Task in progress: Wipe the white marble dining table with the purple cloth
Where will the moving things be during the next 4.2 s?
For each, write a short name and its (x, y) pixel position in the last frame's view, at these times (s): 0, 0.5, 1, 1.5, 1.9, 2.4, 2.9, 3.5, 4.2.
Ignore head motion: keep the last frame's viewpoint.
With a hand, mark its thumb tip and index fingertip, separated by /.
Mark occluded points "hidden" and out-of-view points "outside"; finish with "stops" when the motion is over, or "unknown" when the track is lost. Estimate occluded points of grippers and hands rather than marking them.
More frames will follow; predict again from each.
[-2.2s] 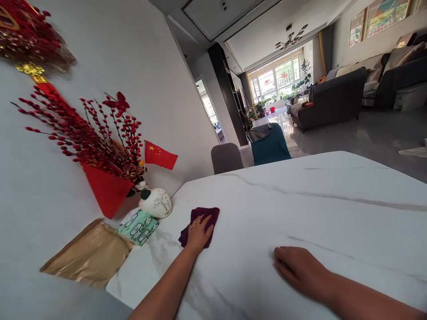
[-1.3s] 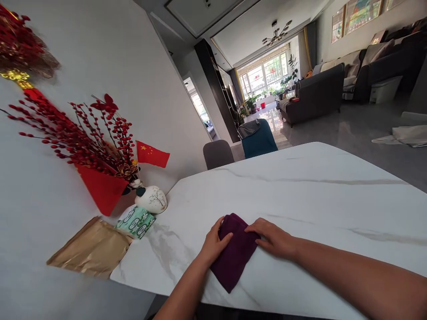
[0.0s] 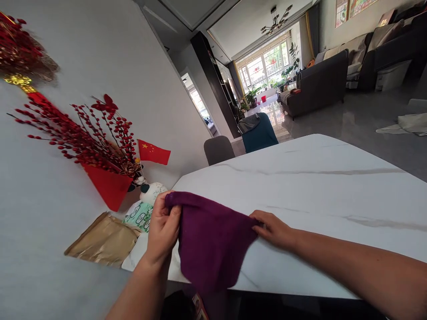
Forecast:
purple cloth: (212, 240) (220, 231) (219, 236) (220, 237) (217, 237) (207, 218) (197, 203) (194, 196) (191, 193)
left hand: (180, 201)/(177, 194) (181, 233)/(180, 237) (221, 258)/(228, 243) (220, 259)/(219, 230) (218, 267)/(221, 233) (207, 237)/(209, 217) (197, 215)/(199, 202) (194, 203)/(195, 194) (193, 200)/(192, 192)
right hand: (253, 226)/(248, 224) (255, 242)/(250, 246) (248, 248)/(238, 231) (234, 261)/(226, 229) (236, 262)/(220, 235) (213, 239)/(209, 221) (198, 218)/(199, 206) (193, 207)/(195, 197) (194, 200)/(195, 192)

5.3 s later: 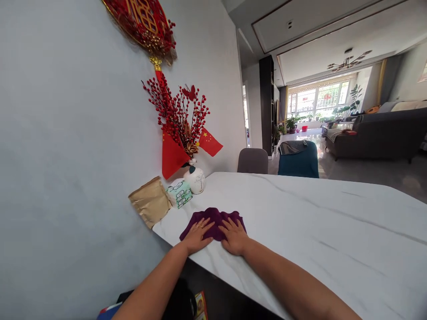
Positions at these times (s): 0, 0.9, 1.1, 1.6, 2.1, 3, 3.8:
purple cloth: (214, 223) (245, 260) (253, 251) (238, 213) (224, 198) (199, 213) (182, 224)
left hand: (212, 240)/(215, 223) (241, 289)/(245, 258) (248, 277)/(253, 248) (233, 225)/(238, 213) (221, 205)/(224, 197) (195, 223)/(199, 213) (178, 234)/(181, 223)
right hand: (222, 244)/(218, 226) (266, 306)/(249, 270) (264, 291)/(254, 260) (236, 231)/(239, 217) (222, 208)/(225, 199) (199, 226)/(200, 216) (184, 238)/(184, 226)

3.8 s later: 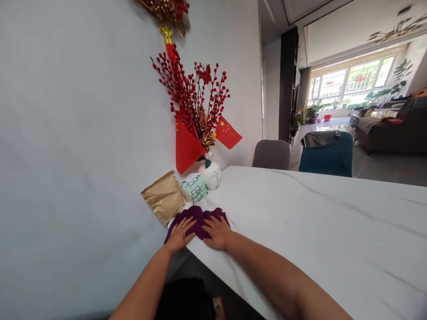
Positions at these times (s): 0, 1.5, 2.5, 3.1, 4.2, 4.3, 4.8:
purple cloth: (198, 223) (324, 313) (195, 220) (217, 207) (275, 189) (283, 190) (349, 199)
left hand: (194, 233)/(197, 221) outside/(316, 297) (192, 232)/(193, 219) (221, 217)/(217, 206) (275, 195)/(272, 187) (283, 195)/(279, 187) (350, 208)/(341, 196)
right hand: (202, 241)/(200, 226) outside (196, 238)/(195, 224) (227, 215)/(222, 206) (283, 197)/(281, 189) (291, 198)/(289, 190) (368, 213)/(358, 200)

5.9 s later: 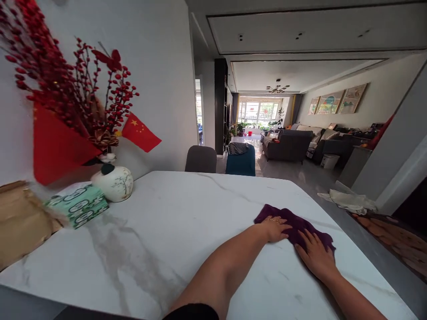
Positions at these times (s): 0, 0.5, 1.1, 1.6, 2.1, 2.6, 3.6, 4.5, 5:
purple cloth: (294, 227) (226, 214) (169, 212) (128, 223) (122, 242) (204, 238) (358, 272) (236, 292) (159, 291)
left hand: (290, 237)/(291, 228) (223, 223)/(227, 212) (166, 221)/(172, 211) (125, 231)/(133, 221) (119, 256)/(130, 240) (199, 251)/(204, 236) (369, 304)/(361, 276) outside/(241, 298) outside/(162, 295)
right hand: (297, 243)/(299, 232) (227, 228)/(232, 216) (167, 227)/(176, 213) (124, 241)/(138, 222) (127, 266)/(134, 245) (213, 267)/(212, 243) (387, 310)/(367, 280) outside/(241, 297) outside/(160, 294)

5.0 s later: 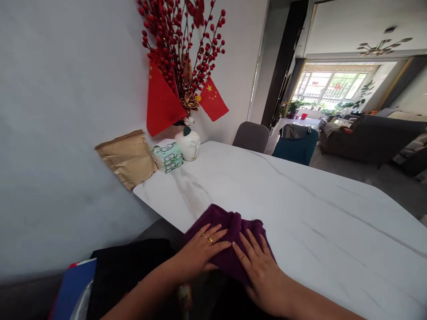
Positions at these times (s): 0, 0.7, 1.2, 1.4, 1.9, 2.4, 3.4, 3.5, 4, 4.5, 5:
purple cloth: (229, 240) (173, 199) (165, 187) (164, 189) (191, 199) (264, 213) (365, 266) (365, 266) (356, 256) (358, 258) (370, 289)
left hand: (216, 267)/(232, 244) (168, 208)/(174, 198) (160, 195)/(164, 187) (161, 198)/(166, 189) (189, 212)/(194, 200) (256, 227)/(263, 215) (373, 301)/(372, 274) (371, 296)/(372, 273) (361, 284)/(367, 268) (330, 259)/(351, 257) (351, 305)/(361, 296)
right hand: (252, 283)/(232, 244) (167, 227)/(174, 200) (160, 203)/(166, 188) (166, 204)/(169, 191) (201, 222)/(200, 204) (282, 246)/(273, 220) (386, 317)/(375, 277) (387, 314)/(374, 277) (390, 312)/(376, 274) (393, 312)/(377, 272) outside/(401, 304)

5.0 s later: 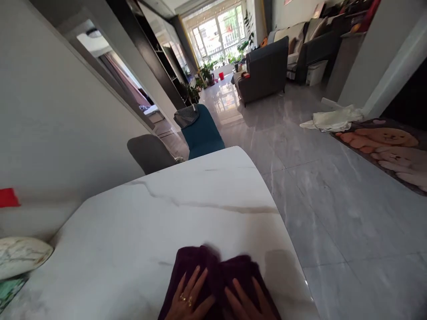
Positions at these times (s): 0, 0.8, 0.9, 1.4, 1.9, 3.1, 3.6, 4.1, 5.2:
purple cloth: (218, 286) (228, 269) (228, 270) (227, 272) (253, 236) (262, 219) (251, 210) (179, 215) (251, 181)
left hand: (207, 317)/(215, 297) (226, 318)/(235, 271) (227, 314)/(234, 270) (230, 316)/(235, 273) (265, 250)/(250, 231) (287, 236)/(263, 216) (268, 213)/(247, 202) (189, 209)/(176, 209) (270, 185)/(254, 174)
right hand: outside/(213, 307) (264, 303)/(237, 273) (267, 307)/(237, 276) (268, 299)/(238, 279) (275, 214)/(254, 220) (273, 204)/(256, 211) (256, 193)/(245, 203) (188, 204)/(176, 210) (257, 164)/(247, 172)

